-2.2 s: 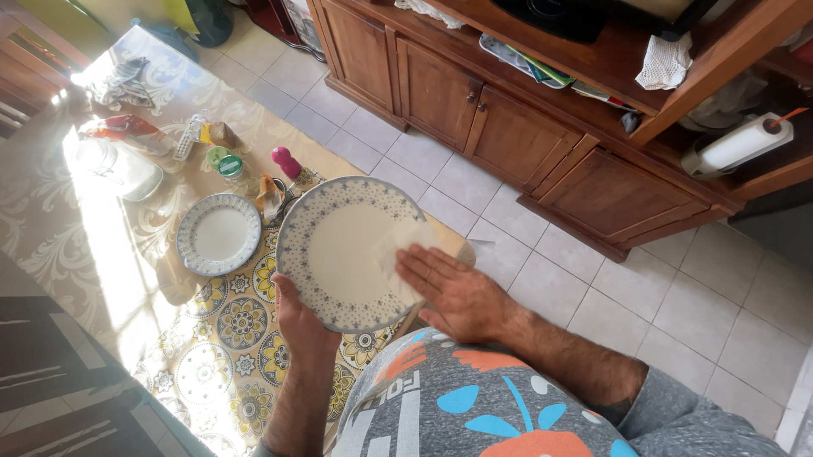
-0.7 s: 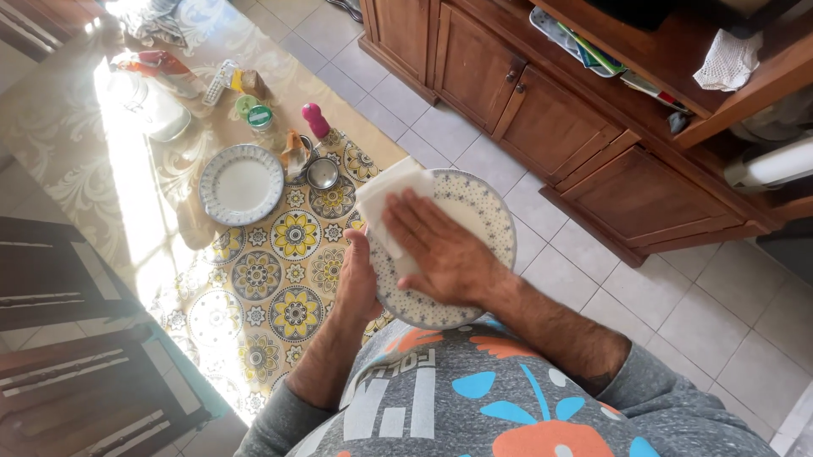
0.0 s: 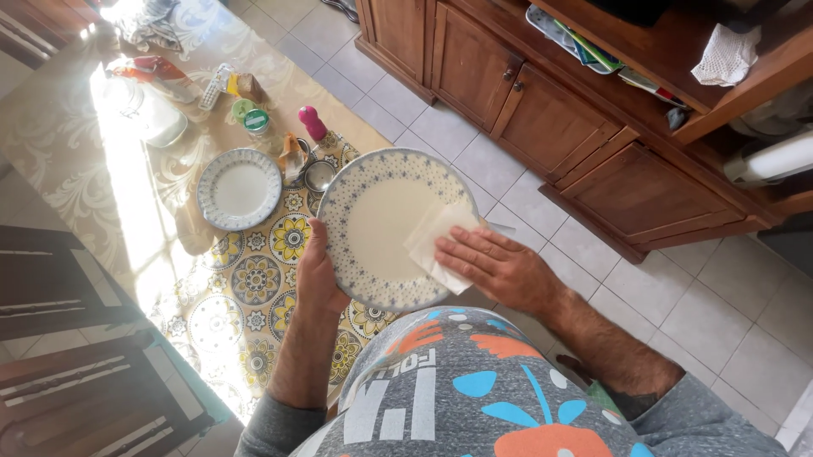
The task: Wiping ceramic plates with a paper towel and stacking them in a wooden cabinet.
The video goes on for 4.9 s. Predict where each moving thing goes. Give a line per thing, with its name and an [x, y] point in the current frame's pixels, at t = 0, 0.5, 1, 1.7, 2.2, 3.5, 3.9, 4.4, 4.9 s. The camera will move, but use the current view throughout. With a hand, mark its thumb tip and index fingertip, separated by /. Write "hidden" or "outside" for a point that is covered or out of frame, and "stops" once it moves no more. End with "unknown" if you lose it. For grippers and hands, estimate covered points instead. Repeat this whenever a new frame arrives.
large ceramic plate with blue patterned rim: [398, 230] [397, 247] [420, 234] [404, 240] [420, 252] [421, 255] [420, 231] [440, 257] [399, 225]
folded white paper towel: [445, 244] [445, 245] [393, 235] [443, 260] [513, 222] [483, 232] [425, 272] [427, 198] [474, 233]
left hand: [313, 220]/[353, 204] [317, 232]/[345, 219] [345, 229]/[367, 216] [326, 229]/[359, 219] [361, 285]/[376, 255] [370, 269]/[391, 251] [339, 245]/[385, 225] [375, 262]/[408, 251] [321, 247]/[364, 220]
right hand: [463, 274]/[440, 252] [463, 306]/[441, 246] [408, 305]/[383, 234] [451, 286]/[438, 272] [500, 226]/[481, 217] [493, 263]/[483, 224] [446, 300]/[421, 279] [438, 232]/[420, 195] [487, 264]/[468, 232]

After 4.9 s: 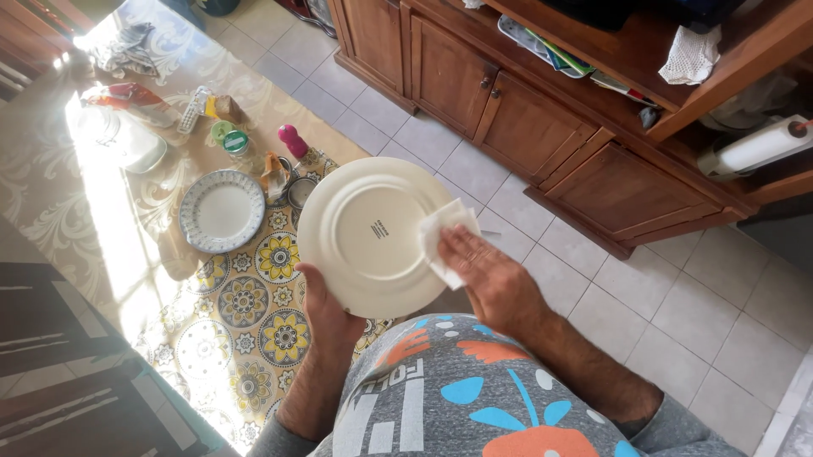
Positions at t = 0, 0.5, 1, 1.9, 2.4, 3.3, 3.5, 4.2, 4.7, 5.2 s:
large ceramic plate with blue patterned rim: [377, 237] [413, 249] [391, 256] [378, 245] [408, 263] [377, 249] [372, 244] [381, 246] [403, 261] [393, 263]
folded white paper towel: [450, 241] [373, 255] [440, 206] [405, 279] [364, 257] [446, 228] [447, 241] [394, 276] [362, 244] [430, 205]
left hand: [299, 264]/[342, 234] [321, 278]/[365, 245] [318, 283]/[355, 259] [316, 271]/[345, 246] [326, 282]/[360, 253] [297, 277]/[342, 243] [296, 275]/[341, 245] [308, 274]/[344, 246] [322, 282]/[360, 255] [314, 282]/[352, 257]
right hand: [465, 271]/[444, 241] [392, 294]/[366, 264] [446, 238]/[436, 197] [429, 312]/[402, 293] [382, 291]/[354, 265] [466, 254]/[441, 228] [463, 269]/[438, 245] [410, 310]/[387, 289] [377, 276]/[353, 251] [431, 237]/[421, 204]

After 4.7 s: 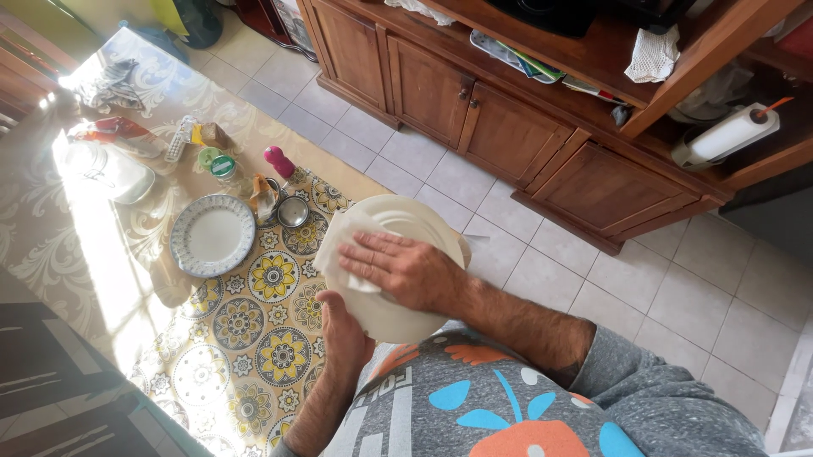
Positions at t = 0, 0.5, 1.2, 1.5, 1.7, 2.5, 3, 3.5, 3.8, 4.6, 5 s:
large ceramic plate with blue patterned rim: [394, 268] [384, 270] [370, 255] [385, 259] [399, 267] [397, 273] [374, 258] [394, 266] [405, 275] [369, 262] [372, 263]
folded white paper towel: [351, 251] [414, 210] [428, 269] [391, 291] [371, 281] [443, 226] [440, 272] [380, 279] [364, 252] [443, 255] [411, 291]
left hand: [315, 293]/[351, 266] [307, 294]/[343, 268] [299, 280]/[336, 252] [311, 279]/[347, 256] [314, 287]/[360, 263] [327, 287]/[359, 272] [314, 280]/[341, 257] [321, 284]/[356, 264] [333, 291]/[364, 269] [310, 286]/[337, 265] [316, 283]/[339, 265]
right hand: [368, 281]/[343, 259] [418, 241]/[406, 210] [440, 296]/[419, 278] [411, 322]/[389, 303] [387, 318]/[362, 298] [446, 255]/[435, 228] [446, 300]/[428, 282] [395, 319]/[371, 301] [381, 283]/[355, 264] [458, 280]/[435, 262] [424, 326]/[398, 319]

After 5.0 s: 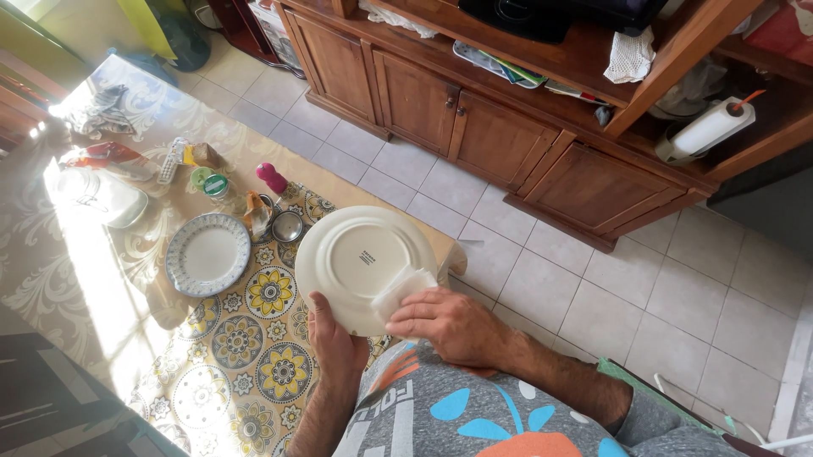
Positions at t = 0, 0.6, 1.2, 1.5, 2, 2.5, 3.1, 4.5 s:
large ceramic plate with blue patterned rim: [366, 270] [364, 278] [428, 321] [425, 327] [398, 304] [393, 289] [401, 286] [388, 274]
folded white paper towel: [405, 296] [487, 225] [470, 269] [483, 279] [437, 262] [416, 311] [356, 263] [344, 296]
left hand: [311, 293]/[333, 275] [322, 323]/[326, 294] [380, 347]/[382, 331] [361, 306]/[352, 256] [305, 299]/[352, 274] [317, 301]/[352, 278] [314, 304]/[358, 271] [290, 306]/[345, 272]
right hand: [420, 329]/[394, 324] [517, 226]/[511, 210] [501, 252]/[484, 240] [532, 260]/[515, 263] [471, 253]/[456, 253] [416, 301]/[408, 288] [369, 319]/[351, 259] [370, 371]/[328, 304]

